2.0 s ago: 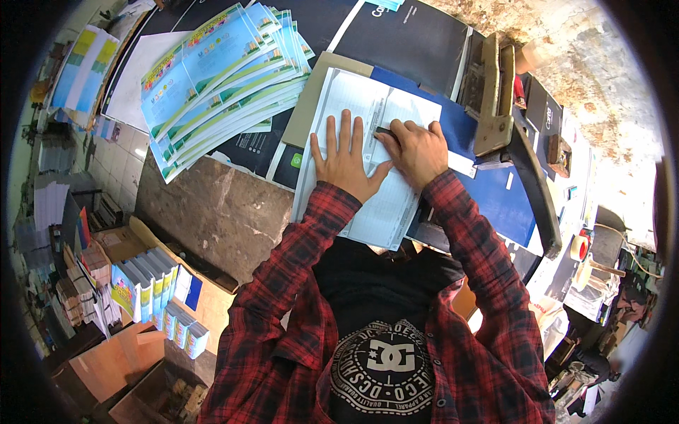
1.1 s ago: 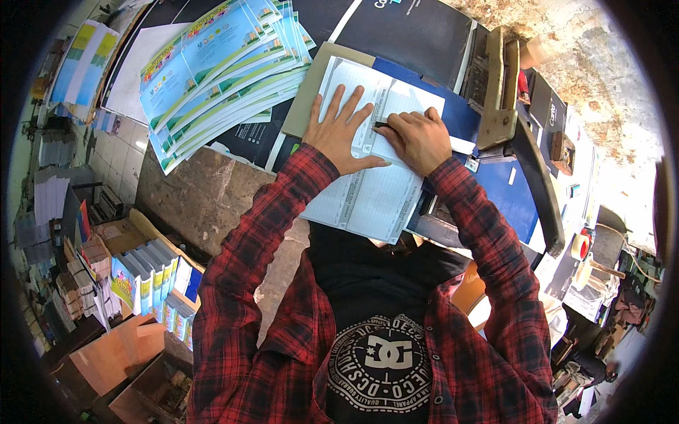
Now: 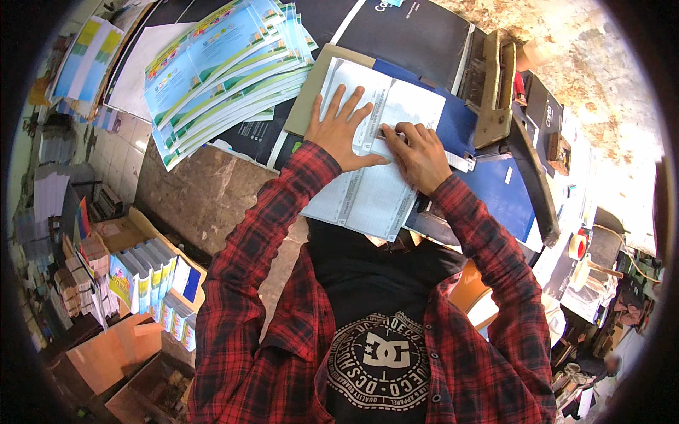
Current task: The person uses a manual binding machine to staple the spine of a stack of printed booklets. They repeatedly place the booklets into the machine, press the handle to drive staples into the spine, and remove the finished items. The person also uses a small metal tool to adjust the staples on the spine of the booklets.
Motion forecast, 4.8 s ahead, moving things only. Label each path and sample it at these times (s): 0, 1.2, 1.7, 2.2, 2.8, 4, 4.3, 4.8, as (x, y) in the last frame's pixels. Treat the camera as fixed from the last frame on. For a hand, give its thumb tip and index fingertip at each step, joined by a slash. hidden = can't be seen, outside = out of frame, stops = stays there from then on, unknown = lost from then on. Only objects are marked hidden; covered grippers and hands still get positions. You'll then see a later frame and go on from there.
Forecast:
printed booklet with blue and green cover: (369, 149) (369, 149) (369, 149) (358, 148) (362, 152) (361, 121) stops
flat metal blade tool with white wrap: (426, 149) (418, 146) (461, 231) (465, 279) (464, 278) (421, 150) stops
right hand: (398, 149)/(386, 126) (393, 143)/(388, 127) (462, 209)/(461, 204) (475, 257)/(470, 253) (475, 254)/(470, 253) (398, 136)/(396, 121) stops

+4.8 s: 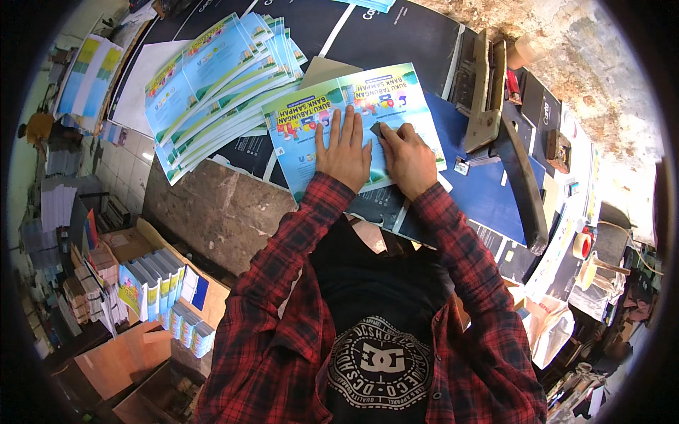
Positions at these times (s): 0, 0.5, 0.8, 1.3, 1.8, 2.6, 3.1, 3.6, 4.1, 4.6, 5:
printed booklet with blue and green cover: (353, 129) (353, 128) (356, 130) (355, 131) (328, 118) (328, 116) (340, 130) (340, 125) (332, 141) (326, 222) (387, 186)
flat metal blade tool with white wrap: (410, 155) (407, 158) (424, 172) (421, 181) (405, 182) (408, 181) (537, 157) (525, 134) stops
left hand: (367, 145)/(356, 115) (366, 143)/(356, 115) (377, 125)/(372, 115) (367, 110)/(363, 109) (578, 132)/(574, 124) outside (247, 220)/(242, 214) (285, 130)/(255, 128) (260, 159)/(257, 146) (226, 234)/(230, 213) (322, 158)/(319, 149)
right hand: (383, 143)/(383, 126) (387, 148)/(396, 113) (410, 166)/(419, 133) (402, 167)/(410, 141) (392, 165)/(403, 134) (398, 167)/(407, 139) (538, 161)/(542, 150) (538, 136)/(536, 132) (454, 244)/(463, 228) (415, 235)/(395, 231) (467, 211)/(465, 212)

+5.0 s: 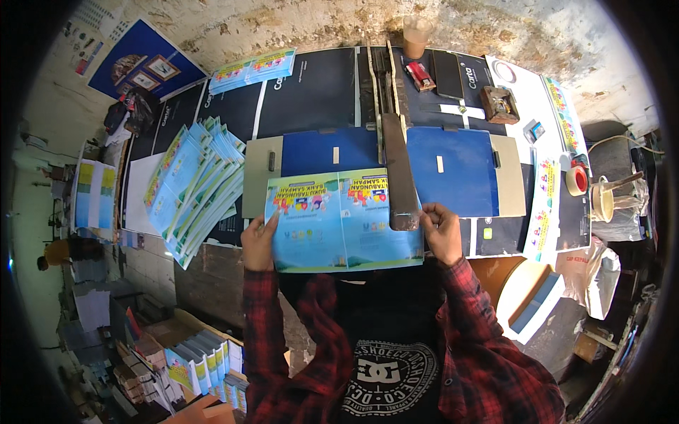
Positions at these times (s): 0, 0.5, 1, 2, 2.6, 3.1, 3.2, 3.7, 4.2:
printed booklet with blue and green cover: (343, 219) (358, 184) (363, 188) stops
small blue staple box: (534, 130) (534, 130) (531, 133) (541, 129) (552, 119) (551, 119) (551, 118) (521, 95) (521, 95)
left hand: (277, 217)/(276, 210) (291, 181)/(291, 181) (228, 199)/(220, 188) (220, 147)/(224, 130) (201, 187)/(200, 174) (203, 199)/(200, 186) (201, 197)/(199, 182) (372, 71)/(369, 63) (378, 74)/(376, 75)
right hand: (417, 212)/(419, 213) (452, 187)/(466, 170) (529, 147)/(529, 144) (541, 137)/(542, 117) (546, 122)/(543, 114) (535, 140)/(534, 122) (534, 142)/(533, 126) (544, 130)/(544, 125) (482, 88)/(479, 76)

